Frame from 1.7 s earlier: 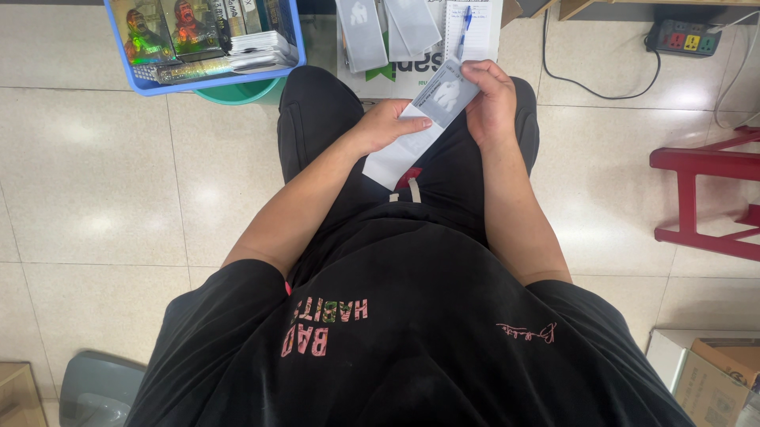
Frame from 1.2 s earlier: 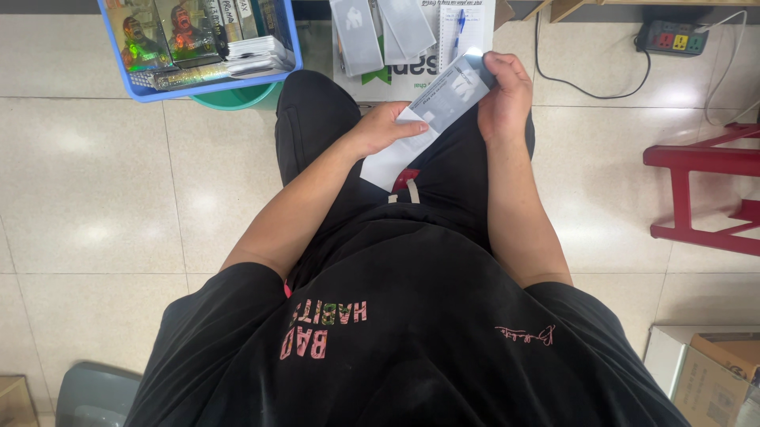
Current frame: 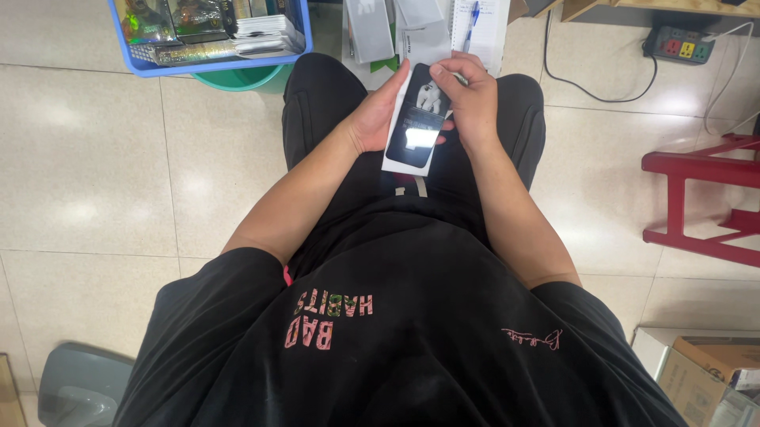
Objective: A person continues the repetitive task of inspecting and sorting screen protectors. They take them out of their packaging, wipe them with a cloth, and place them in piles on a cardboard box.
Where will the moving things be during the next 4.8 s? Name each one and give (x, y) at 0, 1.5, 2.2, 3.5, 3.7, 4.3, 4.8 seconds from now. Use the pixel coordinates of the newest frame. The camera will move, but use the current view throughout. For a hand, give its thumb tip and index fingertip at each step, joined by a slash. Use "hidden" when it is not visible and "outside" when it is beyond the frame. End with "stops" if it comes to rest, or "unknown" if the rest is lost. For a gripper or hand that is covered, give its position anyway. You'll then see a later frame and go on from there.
black glass screen protector: (419, 116) (359, 57) (367, 57) (395, 71) (408, 63) (375, 65) (371, 73)
clear plastic sleeve with logo: hidden hidden hidden (378, 75) (374, 58) hidden hidden
white paper sleeve: (397, 128) (365, 66) (359, 50) (385, 96) (383, 84) (371, 84) hidden
left hand: (410, 66)/(455, 93) (315, 31)/(367, 26) (319, 35)/(376, 37) (369, 37)/(392, 38) (363, 37)/(397, 33) (344, 40)/(390, 40) (339, 36)/(389, 35)
right hand: (435, 74)/(436, 75) (360, 165)/(363, 106) (351, 151)/(357, 89) (405, 101)/(415, 85) (421, 89)/(428, 84) (369, 131)/(378, 79) (374, 130)/(377, 74)

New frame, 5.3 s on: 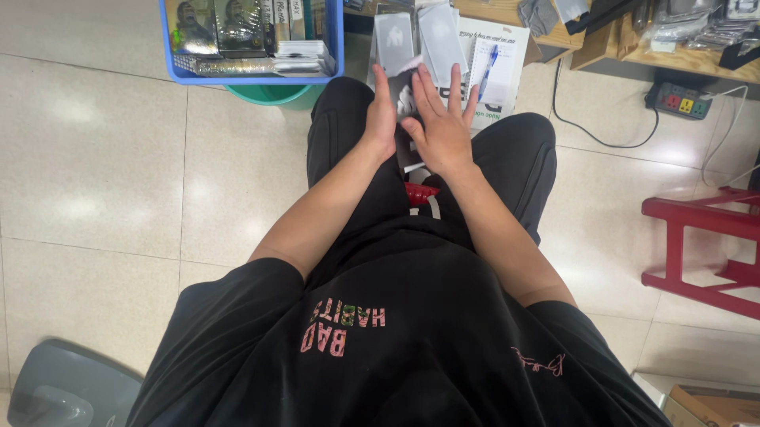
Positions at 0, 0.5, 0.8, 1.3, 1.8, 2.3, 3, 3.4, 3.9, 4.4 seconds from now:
black glass screen protector: (406, 109) (398, 93) (394, 91) (416, 117) (432, 151) (456, 143) (459, 138) (450, 149) (453, 145) (453, 135)
clear plastic sleeve with logo: hidden (383, 54) (376, 52) (410, 66) (412, 91) (383, 81) (433, 110) (430, 115) (425, 113) (416, 122)
white paper sleeve: hidden hidden (404, 94) (420, 122) (416, 136) (440, 123) (442, 122) (421, 130) (419, 119) (412, 119)
left hand: (378, 73)/(388, 79) (354, 64)/(407, 68) (346, 64)/(403, 66) (405, 73)/(430, 87) (403, 67)/(413, 69) (391, 65)/(393, 50) (429, 100)/(439, 100) (432, 103)/(440, 102) (425, 99)/(415, 65) (421, 91)/(435, 82)
right hand: (405, 128)/(417, 78) (382, 162)/(387, 111) (378, 186)/(390, 128) (447, 115)/(473, 82) (430, 149)/(431, 140) (456, 138)/(460, 122) (453, 134)/(457, 116) (444, 141)/(444, 122) (449, 133)/(450, 117) (450, 141)/(450, 136)

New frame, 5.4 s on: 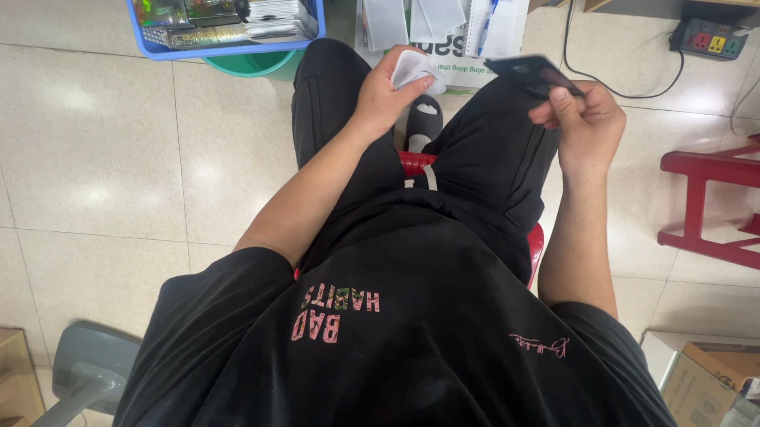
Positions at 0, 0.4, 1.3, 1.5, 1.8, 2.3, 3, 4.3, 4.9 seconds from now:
black glass screen protector: (532, 77) (492, 85) (486, 85) (481, 85) (474, 83) (461, 89) (438, 78) (440, 94) (448, 120)
clear plastic sleeve with logo: (414, 69) (420, 77) (421, 79) (421, 83) (417, 91) (419, 94) (413, 113) (439, 101) (447, 122)
white paper sleeve: (412, 75) (416, 82) (417, 83) (417, 88) (414, 91) (416, 92) (409, 77) (406, 102) (415, 106)
left hand: (433, 86)/(427, 68) (437, 92)/(435, 75) (436, 94)/(436, 78) (439, 96)/(438, 81) (438, 94)/(438, 81) (439, 97)/(439, 85) (441, 77)/(430, 54) (431, 74)/(443, 67) (434, 85)/(448, 94)
right hand: (556, 93)/(556, 95) (520, 100)/(522, 103) (511, 97)/(517, 99) (509, 94)/(520, 92) (501, 86)/(520, 84) (484, 88)/(515, 92) (456, 83)/(482, 32) (465, 70)/(468, 54) (475, 94)/(476, 98)

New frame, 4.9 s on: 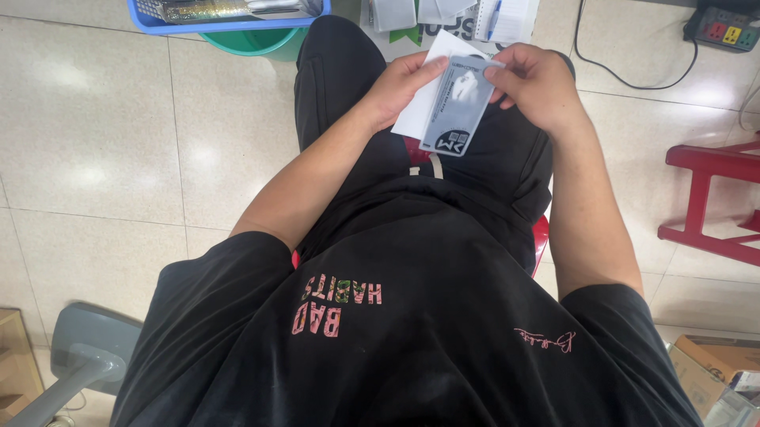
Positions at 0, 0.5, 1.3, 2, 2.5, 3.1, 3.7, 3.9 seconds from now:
black glass screen protector: (460, 104) (549, 12) (530, 29) (498, 45) (452, 75) (445, 94) outside outside
clear plastic sleeve with logo: (458, 107) (543, 13) (527, 31) (498, 45) (455, 73) (445, 94) outside outside
white paper sleeve: (425, 88) (437, 82) (437, 82) (429, 96) (426, 100) (442, 99) outside outside
left hand: (447, 66)/(460, 76) (452, 73)/(451, 81) (448, 61)/(441, 90) (451, 71)/(456, 82) (451, 75)/(457, 80) (458, 95)/(461, 90) (434, 35)/(409, 30) (447, 58)/(416, 40)
right hand: (489, 77)/(490, 81) outside/(617, 11) (598, 15)/(596, 31) (553, 34)/(545, 39) (501, 61)/(490, 59) (477, 62)/(475, 51) (456, 9)/(454, 5) outside

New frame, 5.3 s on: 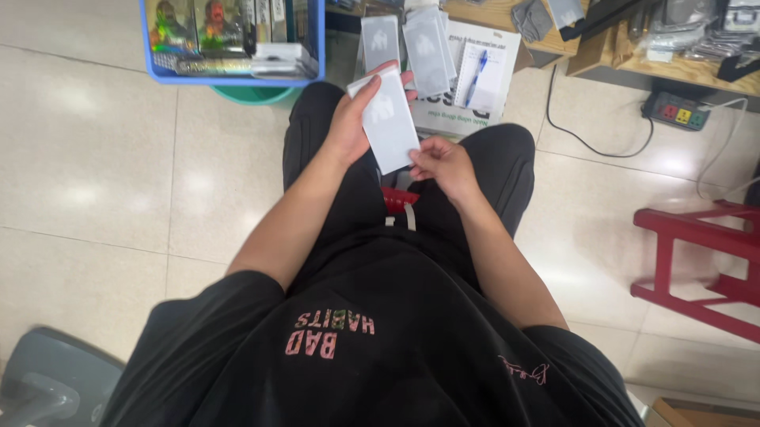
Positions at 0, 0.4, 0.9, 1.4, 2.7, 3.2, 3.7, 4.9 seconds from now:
black glass screen protector: (387, 119) (388, 133) (405, 175) (410, 170) (451, 173) (483, 182) (467, 189) (450, 209)
clear plastic sleeve with logo: (387, 119) (388, 133) (405, 175) (410, 170) (451, 173) (483, 182) (463, 192) (444, 212)
white paper sleeve: (387, 122) (389, 141) (403, 180) (405, 176) (420, 176) (418, 229) (409, 215) (392, 189)
left hand: (383, 86)/(399, 70) (393, 128)/(412, 119) (424, 192)/(436, 190) (412, 212)/(422, 196) (419, 241)/(398, 202) (411, 320)/(440, 300) (419, 269)/(472, 266) (404, 232)/(444, 229)
right hand: (412, 158)/(416, 159) (404, 175)/(413, 175) (419, 165)/(417, 166) (432, 163)/(433, 164) (465, 218)/(476, 208) (530, 208)/(536, 225) (488, 204)/(513, 225) (470, 231)/(467, 212)

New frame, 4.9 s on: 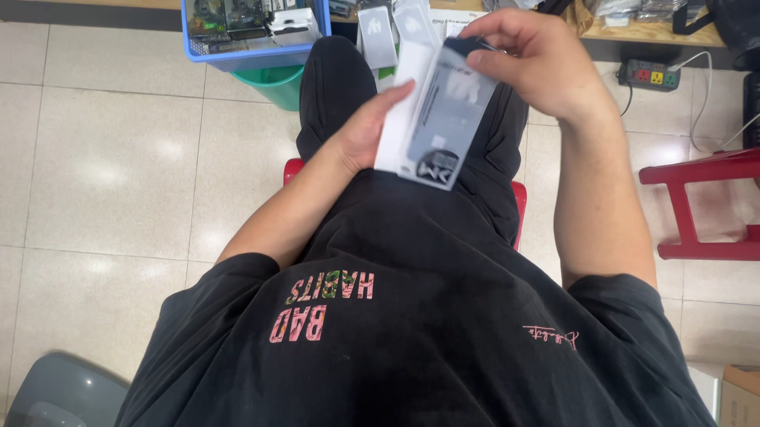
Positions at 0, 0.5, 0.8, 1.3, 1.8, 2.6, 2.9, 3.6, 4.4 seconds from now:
black glass screen protector: (452, 109) (465, 70) (455, 79) (438, 93) (406, 82) (352, 62) (362, 62) (368, 64) (412, 103)
clear plastic sleeve with logo: (448, 119) (447, 124) (434, 115) (427, 156) hidden hidden hidden hidden hidden
white paper sleeve: (399, 113) (418, 113) (415, 115) (409, 121) (380, 85) (363, 101) (361, 92) (388, 103) (423, 117)
left hand: (414, 92)/(449, 101) (444, 136)/(478, 124) (432, 129)/(463, 137) (412, 79)/(475, 109) (379, 67)/(425, 65) (285, 48)/(359, 38) (301, 41)/(375, 25) (319, 39)/(355, 28) (379, 49)/(445, 99)
right hand: (469, 65)/(463, 45) (482, 23)/(490, 16) unknown

